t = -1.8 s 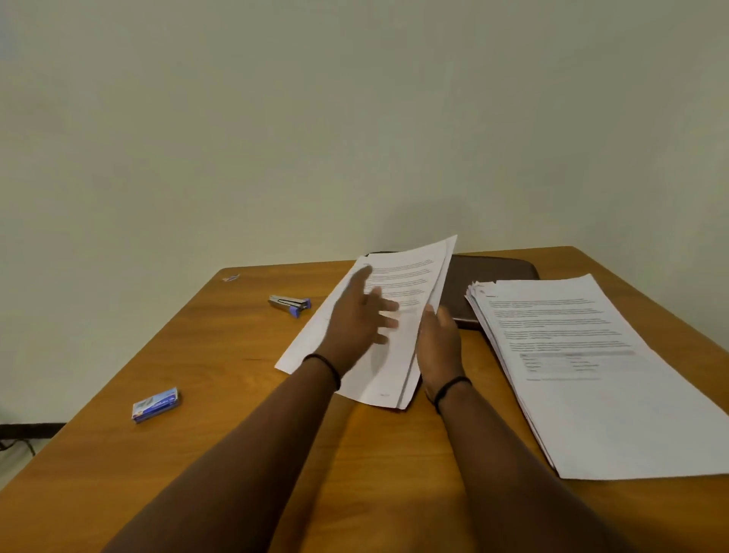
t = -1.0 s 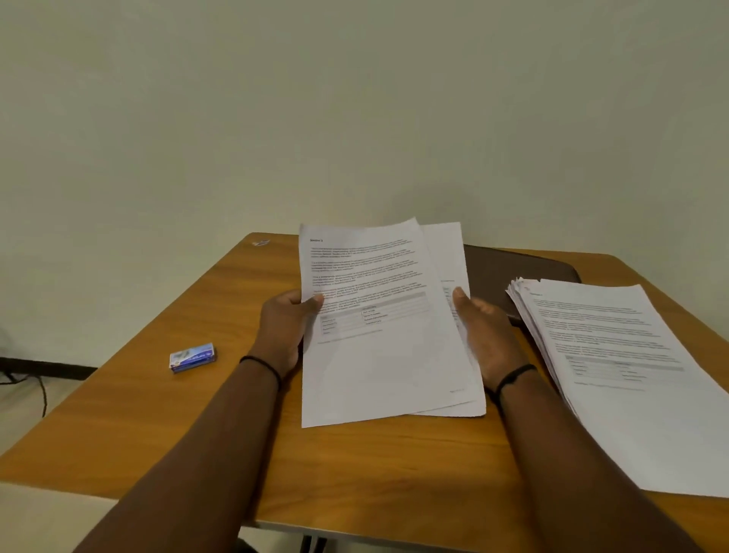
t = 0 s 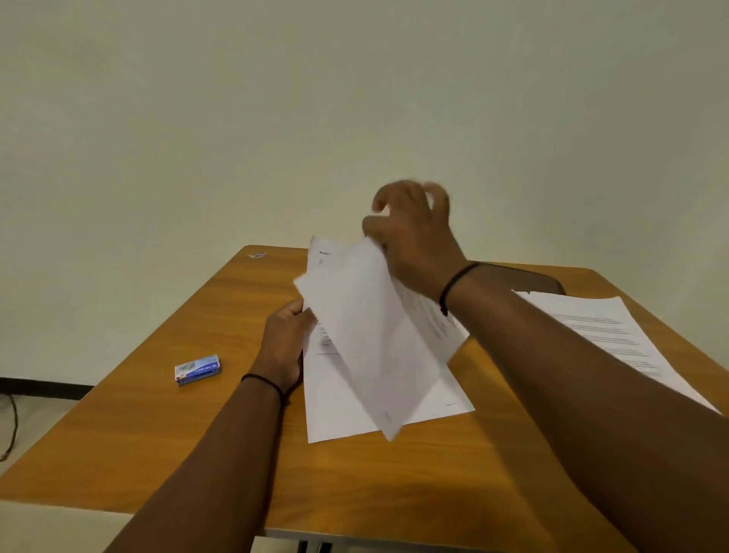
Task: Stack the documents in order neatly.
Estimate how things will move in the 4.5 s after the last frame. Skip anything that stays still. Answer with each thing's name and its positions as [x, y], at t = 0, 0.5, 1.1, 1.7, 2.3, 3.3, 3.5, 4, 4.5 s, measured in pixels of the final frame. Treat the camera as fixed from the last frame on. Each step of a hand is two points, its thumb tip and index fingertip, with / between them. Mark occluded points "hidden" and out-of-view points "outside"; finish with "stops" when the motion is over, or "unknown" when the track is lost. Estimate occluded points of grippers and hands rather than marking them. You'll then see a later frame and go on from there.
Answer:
thin bunch of printed sheets: [347, 382] [362, 351] [377, 346] [434, 293] [465, 296] hidden hidden hidden hidden
thick stack of printed documents: [604, 336] [604, 336] [604, 336] [604, 336] [604, 336] [586, 380] [569, 312] [444, 283] [447, 275]
printed paper sheet: [382, 331] [379, 397] [381, 340] hidden hidden hidden hidden hidden hidden
left hand: [322, 313]/[328, 306] [342, 335]/[345, 313] [324, 305]/[332, 300] [392, 280]/[390, 263] [428, 292]/[422, 278] [554, 347]/[555, 334] [543, 286]/[547, 269] [422, 257]/[408, 238] [404, 243]/[406, 234]
right hand: [400, 238]/[381, 239] [359, 299]/[367, 292] [428, 302]/[436, 297] [505, 276]/[508, 280] [530, 297]/[532, 300] [626, 356]/[651, 369] [624, 298]/[614, 294] [503, 285]/[503, 270] [498, 260]/[499, 241]

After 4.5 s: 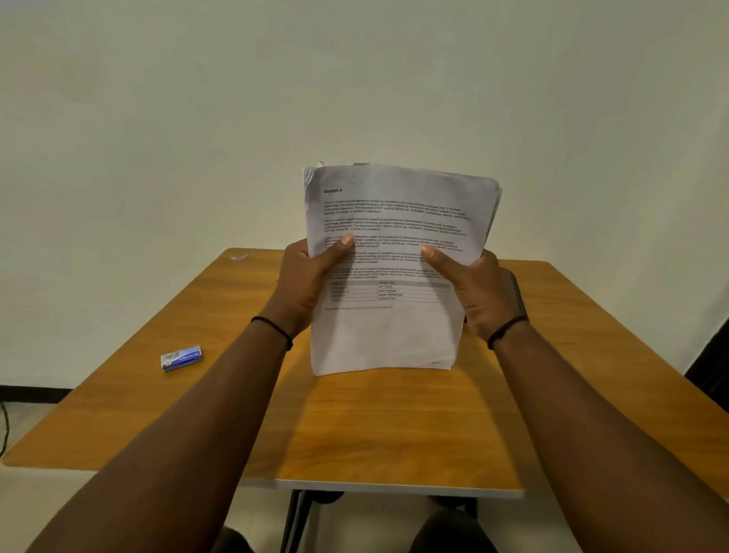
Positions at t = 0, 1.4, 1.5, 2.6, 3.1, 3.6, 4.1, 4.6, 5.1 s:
thick stack of printed documents: [393, 268] [349, 243] [345, 231] [385, 307] [380, 283] [379, 295] [388, 348] [394, 343] [409, 349]
left hand: [351, 241]/[354, 234] [293, 209]/[304, 204] [280, 208]/[295, 205] [325, 310]/[322, 294] [316, 290]/[313, 275] [318, 302]/[318, 285] [312, 342]/[314, 341] [316, 342]/[318, 334] [320, 327]/[323, 323]
right hand: [427, 254]/[431, 238] [423, 296]/[422, 286] [425, 290]/[419, 283] [434, 321]/[446, 293] [426, 299]/[443, 277] [429, 303]/[443, 286] [434, 332]/[432, 320] [446, 339]/[470, 332] [333, 331]/[349, 328]

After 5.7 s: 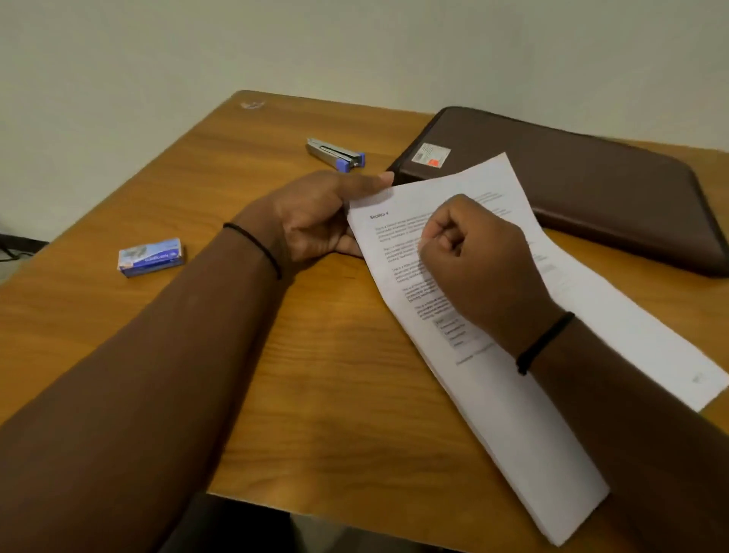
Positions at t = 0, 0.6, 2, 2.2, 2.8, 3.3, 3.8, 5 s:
thick stack of printed documents: [513, 331] [532, 308] [548, 307] [549, 313] [554, 306] [546, 300] [568, 315] [526, 324]
left hand: [387, 181]/[396, 198] [373, 176]/[400, 201] [369, 177]/[402, 189] [371, 178]/[408, 192] [375, 184]/[407, 188] [376, 190]/[408, 191] [391, 202]/[406, 191] [379, 179]/[389, 176]
right hand: [427, 232]/[430, 239] [361, 273]/[415, 244] [390, 245]/[402, 206] [424, 217]/[425, 164] [427, 226]/[424, 207] [393, 279]/[397, 246] [442, 241]/[453, 216] [475, 255]/[476, 235]

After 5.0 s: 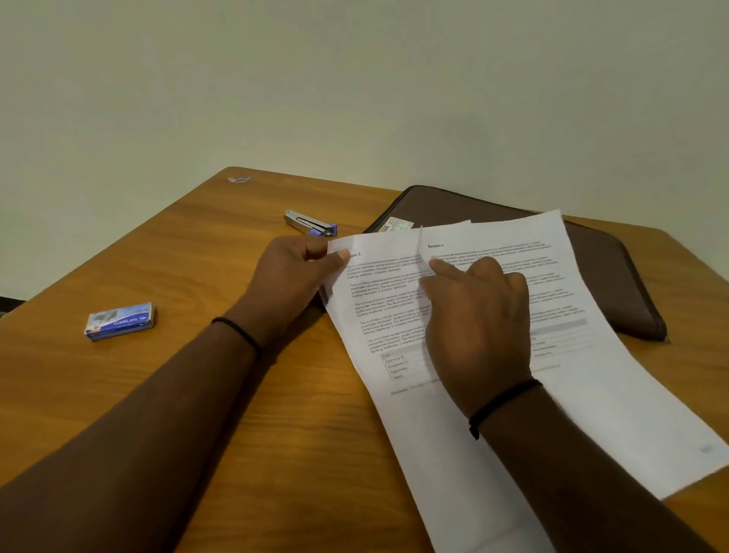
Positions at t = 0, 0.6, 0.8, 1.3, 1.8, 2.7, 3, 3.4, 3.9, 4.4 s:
thick stack of printed documents: [478, 388] [466, 376] [459, 382] [459, 384] [460, 376] [484, 536] [484, 536] [484, 536] [447, 451] [434, 438]
printed paper sheet: [399, 342] [385, 324] [381, 326] [386, 335] [385, 327] [298, 139] [409, 16] outside [573, 352] [553, 368]
left hand: [345, 252]/[355, 249] [342, 237]/[354, 235] [348, 239]/[362, 245] [360, 246]/[347, 262] [362, 243]/[364, 243] [170, 6]/[180, 28] outside [370, 265]/[375, 284] [330, 282]/[323, 296] [341, 270]/[342, 276]
right hand: [433, 320]/[432, 303] [396, 308]/[402, 298] [393, 309]/[406, 292] [395, 297]/[398, 245] [395, 294]/[398, 247] [274, 309]/[331, 206] [432, 155]/[456, 41] outside [464, 344]/[473, 294] [381, 288]/[386, 287]

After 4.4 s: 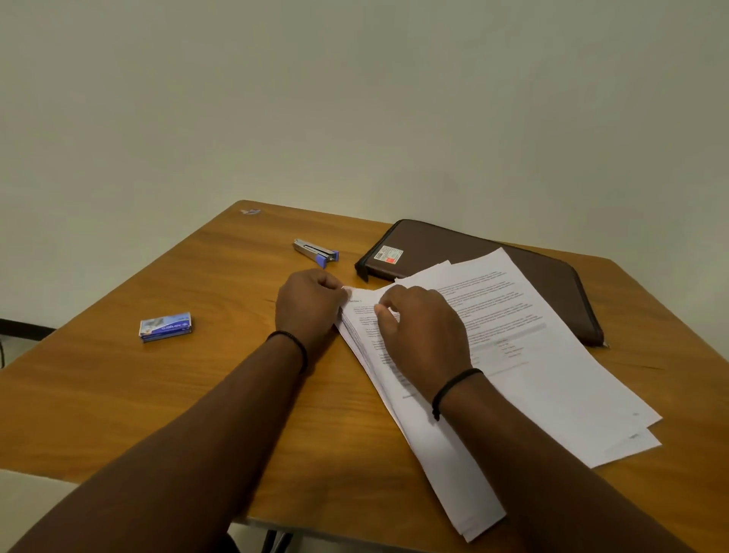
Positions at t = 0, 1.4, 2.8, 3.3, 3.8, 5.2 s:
thick stack of printed documents: [421, 405] [409, 416] [409, 397] [426, 395] [435, 399] [419, 430]
printed paper sheet: hidden [384, 284] [376, 277] [474, 277] [636, 260] [509, 360]
left hand: [345, 287]/[346, 292] [345, 266]/[349, 261] [341, 250]/[364, 266] [357, 293]/[353, 275] [355, 292]/[356, 280] [342, 289]/[351, 270]
right hand: [379, 300]/[382, 300] [351, 314]/[361, 327] [363, 277]/[369, 277] [510, 168]/[515, 149] [551, 244]/[514, 227] [355, 330]/[369, 342]

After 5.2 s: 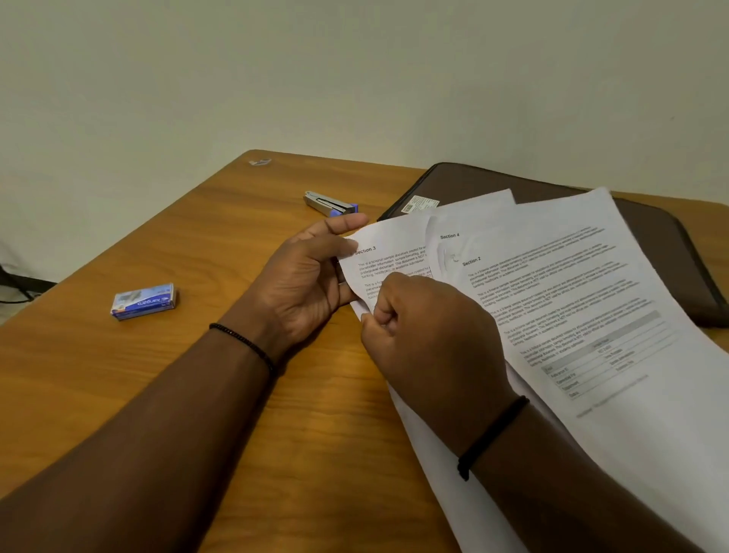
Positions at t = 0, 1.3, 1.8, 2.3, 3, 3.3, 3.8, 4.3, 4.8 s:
thick stack of printed documents: [456, 445] [451, 412] [446, 399] [449, 400] [485, 417] [485, 417] [485, 417] [499, 373] [481, 371]
printed paper sheet: [598, 359] [600, 355] [593, 357] [617, 378] hidden hidden hidden hidden hidden
bunch of printed sheets: hidden hidden hidden hidden [650, 421] outside hidden outside outside
left hand: [356, 253]/[369, 227] [362, 249]/[367, 214] [367, 248]/[378, 214] [369, 250]/[378, 244] [507, 297]/[510, 272] [618, 212]/[647, 194] unknown
right hand: [370, 309]/[388, 325] [422, 261]/[474, 224] [421, 280]/[463, 197] [445, 294]/[449, 286] [639, 225]/[622, 224] outside outside outside [495, 350]/[523, 373]

